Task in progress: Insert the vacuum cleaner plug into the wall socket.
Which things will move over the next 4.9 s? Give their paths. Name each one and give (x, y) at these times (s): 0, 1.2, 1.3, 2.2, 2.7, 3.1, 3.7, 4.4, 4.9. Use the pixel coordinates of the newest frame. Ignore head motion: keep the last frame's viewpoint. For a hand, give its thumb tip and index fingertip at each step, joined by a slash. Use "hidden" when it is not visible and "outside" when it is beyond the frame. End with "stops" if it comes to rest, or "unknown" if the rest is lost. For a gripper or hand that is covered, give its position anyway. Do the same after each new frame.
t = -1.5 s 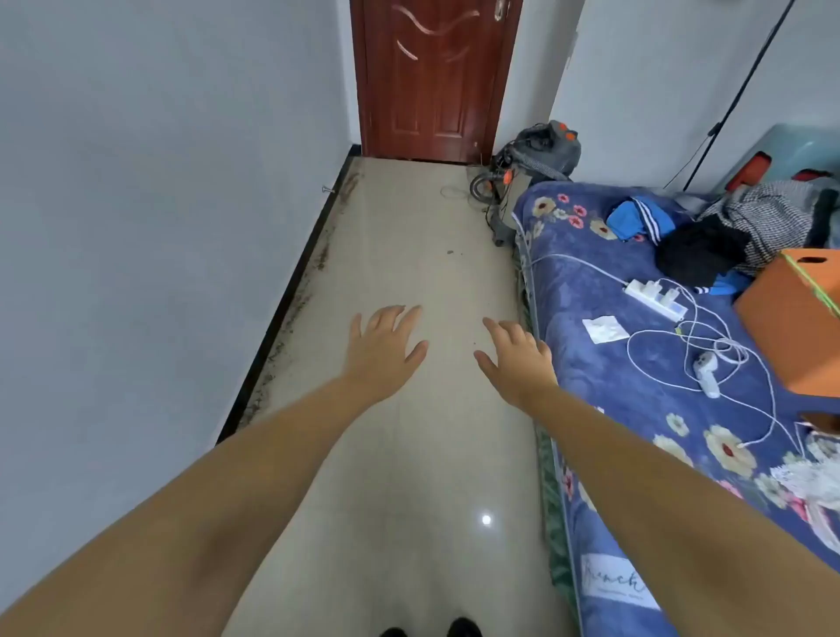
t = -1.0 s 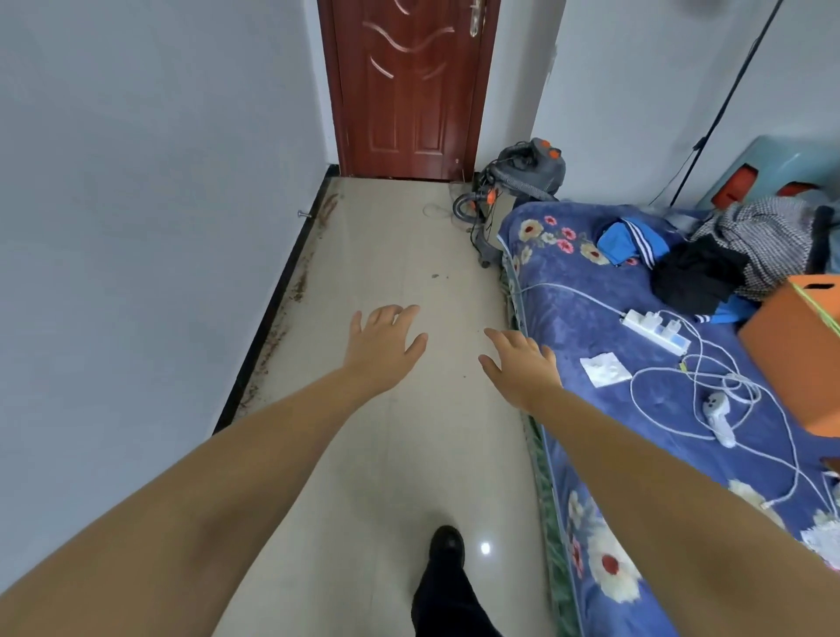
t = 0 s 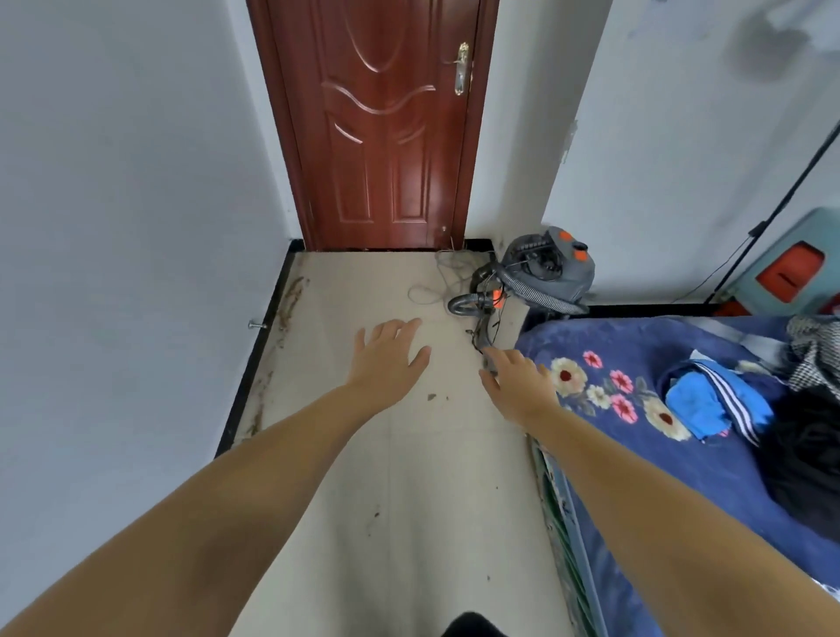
grey canister vacuum cleaner: (535, 282) (535, 282) (535, 282) (544, 278) (517, 285) (495, 299) (458, 329) (437, 409) (439, 510)
black power cord with plug: hidden (521, 264) (521, 264) (521, 263) (501, 273) (486, 296) (454, 334) (443, 430) (451, 545)
vacuum hose with black and orange nozzle: (472, 302) (472, 302) (472, 302) (490, 311) (470, 327) (453, 351) (426, 398) (418, 506) outside
orange vacuum power knob: (580, 255) (580, 255) (580, 255) (573, 257) (546, 258) (522, 267) (487, 296) (466, 368) (470, 461)
left hand: (423, 345)/(416, 317) (501, 193)/(502, 192) (510, 204)/(511, 202) (523, 250)/(524, 249) (493, 263)/(490, 262) (467, 283)/(460, 282) (427, 321)/(418, 319) (402, 419)/(390, 422) (400, 542)/(388, 548)
right hand: (482, 370)/(485, 349) (532, 223)/(537, 229) (537, 227)/(542, 235) (536, 253)/(530, 261) (508, 264)/(505, 269) (487, 280)/(485, 292) (451, 316)/(451, 333) (430, 406)/(438, 424) (433, 522)/(448, 545)

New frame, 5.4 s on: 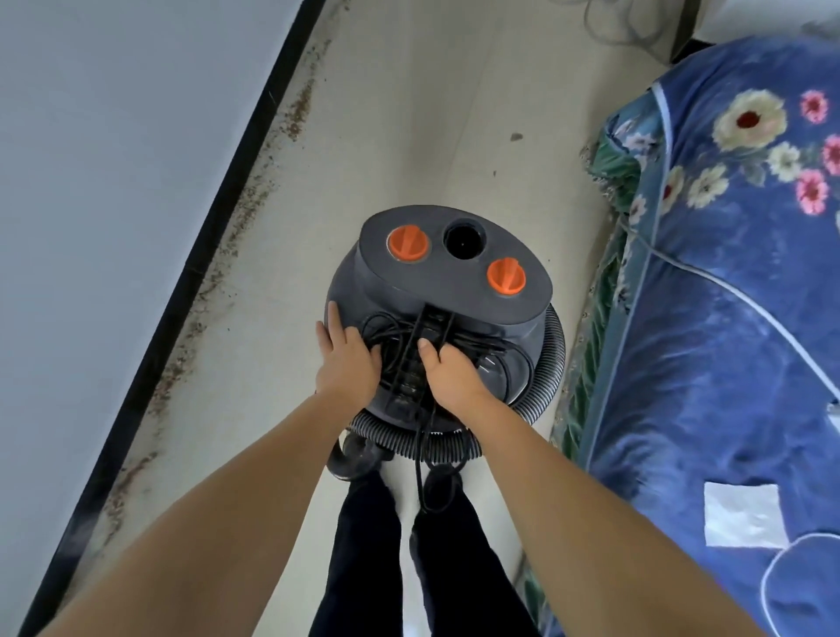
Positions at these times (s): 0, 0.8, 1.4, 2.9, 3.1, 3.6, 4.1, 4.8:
grey canister vacuum cleaner: (440, 322) (428, 355) (428, 381) (411, 472) stops
black power cord with plug: (444, 361) (457, 401) (496, 487) hidden hidden hidden hidden hidden
vacuum hose with black and orange nozzle: (381, 437) (349, 415) stops
orange vacuum power knob: (505, 276) (496, 314) stops
left hand: (372, 345)/(352, 336) (426, 419)/(397, 358) (419, 442)/(406, 386) unknown
right hand: (421, 340)/(435, 371) (467, 411)/(486, 369) (514, 508)/(517, 509) outside outside unknown

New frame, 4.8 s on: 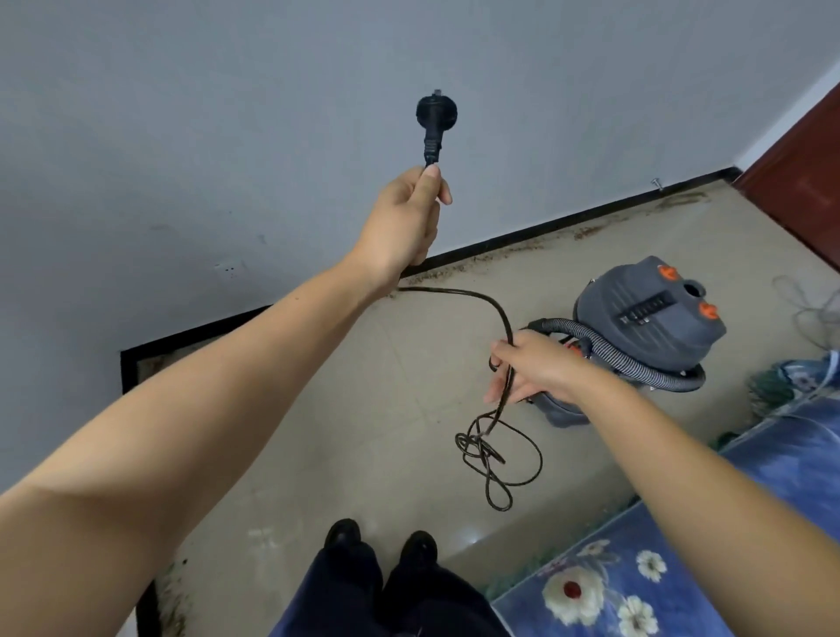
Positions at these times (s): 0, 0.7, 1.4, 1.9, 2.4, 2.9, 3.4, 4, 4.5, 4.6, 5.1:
black power cord with plug: (472, 296) (365, 318) (310, 333) (305, 334) (297, 320) (280, 288) (270, 273) (269, 274) (444, 382) stops
left hand: (429, 169)/(441, 204) (333, 313)/(336, 334) (213, 318)/(218, 323) (252, 318)/(252, 321) (257, 332)/(259, 336) (216, 293)/(207, 267) (216, 281)/(209, 262) (203, 283)/(207, 261) (215, 278)/(222, 258) (224, 265)/(233, 248) (271, 229)/(290, 225)
right hand: (491, 347)/(489, 366) (293, 253)/(285, 273) (200, 243)/(197, 240) (233, 266)/(226, 270) (238, 292)/(236, 297) (229, 280)/(228, 286) (228, 273)/(225, 280) (223, 273)/(223, 283) (254, 273)/(255, 278) (259, 268)/(263, 272) (326, 240)/(341, 232)

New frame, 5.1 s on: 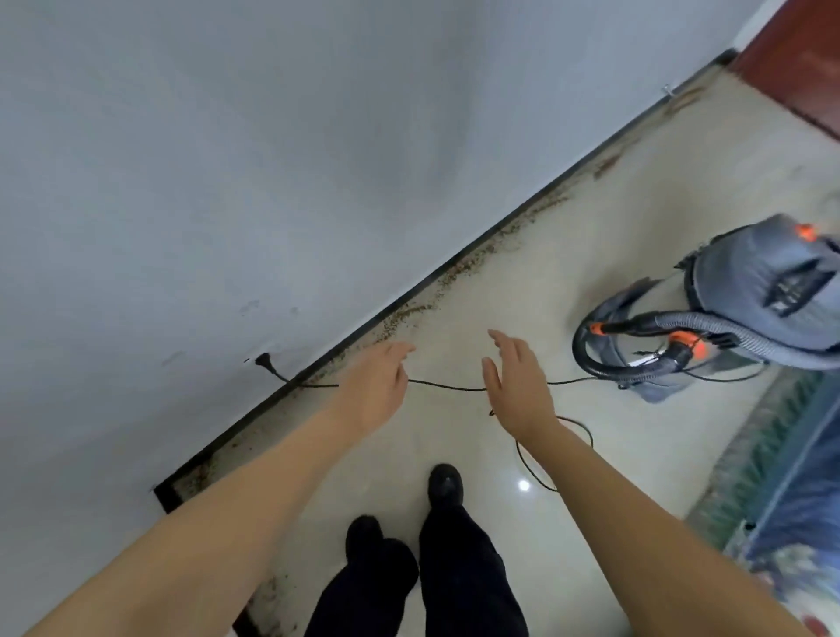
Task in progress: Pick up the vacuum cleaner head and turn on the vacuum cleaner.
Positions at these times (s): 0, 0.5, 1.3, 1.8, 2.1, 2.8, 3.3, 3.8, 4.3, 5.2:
vacuum hose with black and orange nozzle: (643, 328) (643, 328) (643, 328) (572, 359) (558, 366) (580, 255) (786, 131) (664, 3) (701, 98) (596, 328)
left hand: (395, 363)/(411, 342) (707, 373)/(720, 357) (815, 290)/(810, 290) (724, 303)/(708, 312) (707, 310)/(710, 320) outside outside outside outside outside
right hand: (485, 358)/(490, 333) outside outside (804, 269)/(790, 252) (787, 289)/(776, 268) outside outside outside outside/(837, 124) outside

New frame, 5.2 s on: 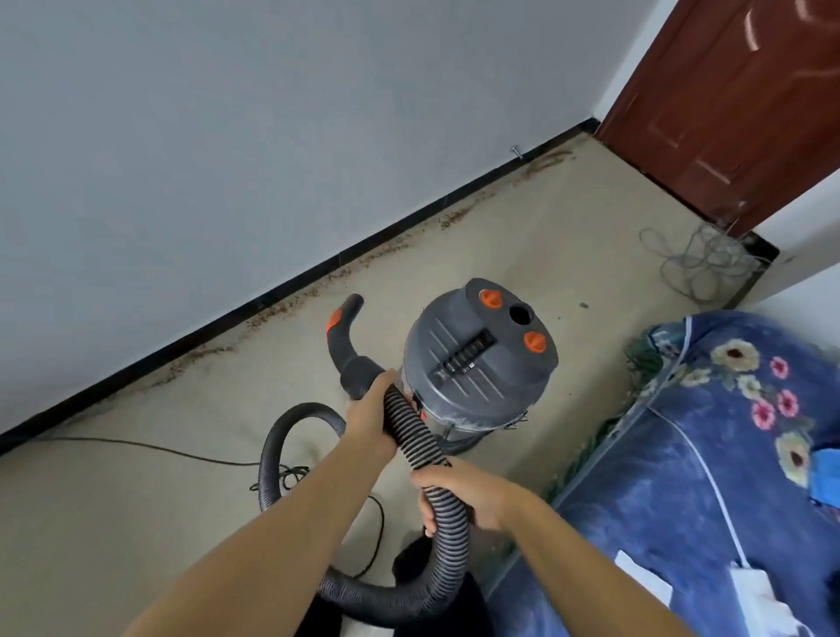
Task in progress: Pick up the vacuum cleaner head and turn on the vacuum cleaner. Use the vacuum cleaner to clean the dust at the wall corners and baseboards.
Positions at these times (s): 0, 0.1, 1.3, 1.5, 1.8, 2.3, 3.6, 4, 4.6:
vacuum hose with black and orange nozzle: (367, 381) (403, 379) (504, 368) (504, 362) (494, 358) (394, 312) outside outside outside
left hand: (402, 375)/(395, 383) (436, 376)/(422, 382) (533, 393)/(501, 373) (533, 391)/(502, 370) (524, 388)/(488, 365) (434, 368)/(381, 349) outside outside outside
right hand: (405, 485)/(419, 498) (454, 486)/(468, 499) (534, 340)/(531, 336) (533, 337)/(533, 335) (523, 315)/(526, 334) (352, 276)/(361, 271) outside outside outside

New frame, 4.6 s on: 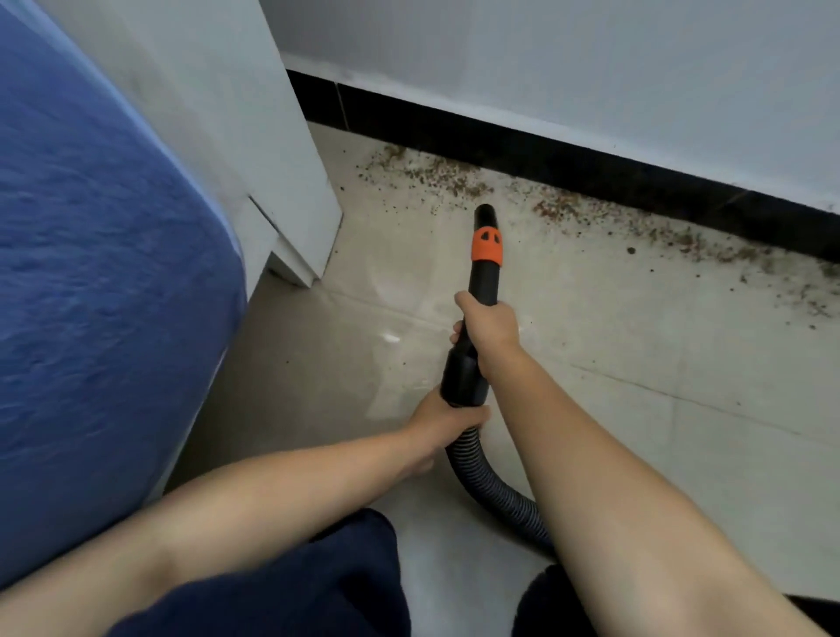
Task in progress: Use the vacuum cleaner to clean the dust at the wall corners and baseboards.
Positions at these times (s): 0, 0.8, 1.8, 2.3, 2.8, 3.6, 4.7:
vacuum hose with black and orange nozzle: (472, 335) (383, 326) (428, 331) (471, 327) (431, 314) (405, 297) (430, 303)
left hand: (487, 418)/(480, 400) (417, 375)/(401, 369) (454, 391)/(441, 380) (483, 399)/(476, 384) (458, 378)/(449, 367) (441, 354)/(431, 348) (459, 363)/(449, 358)
right hand: (456, 300)/(465, 306) (355, 291)/(367, 296) (406, 293)/(415, 298) (456, 288)/(467, 297) (412, 278)/(419, 282) (378, 261)/(389, 265) (408, 263)/(419, 268)

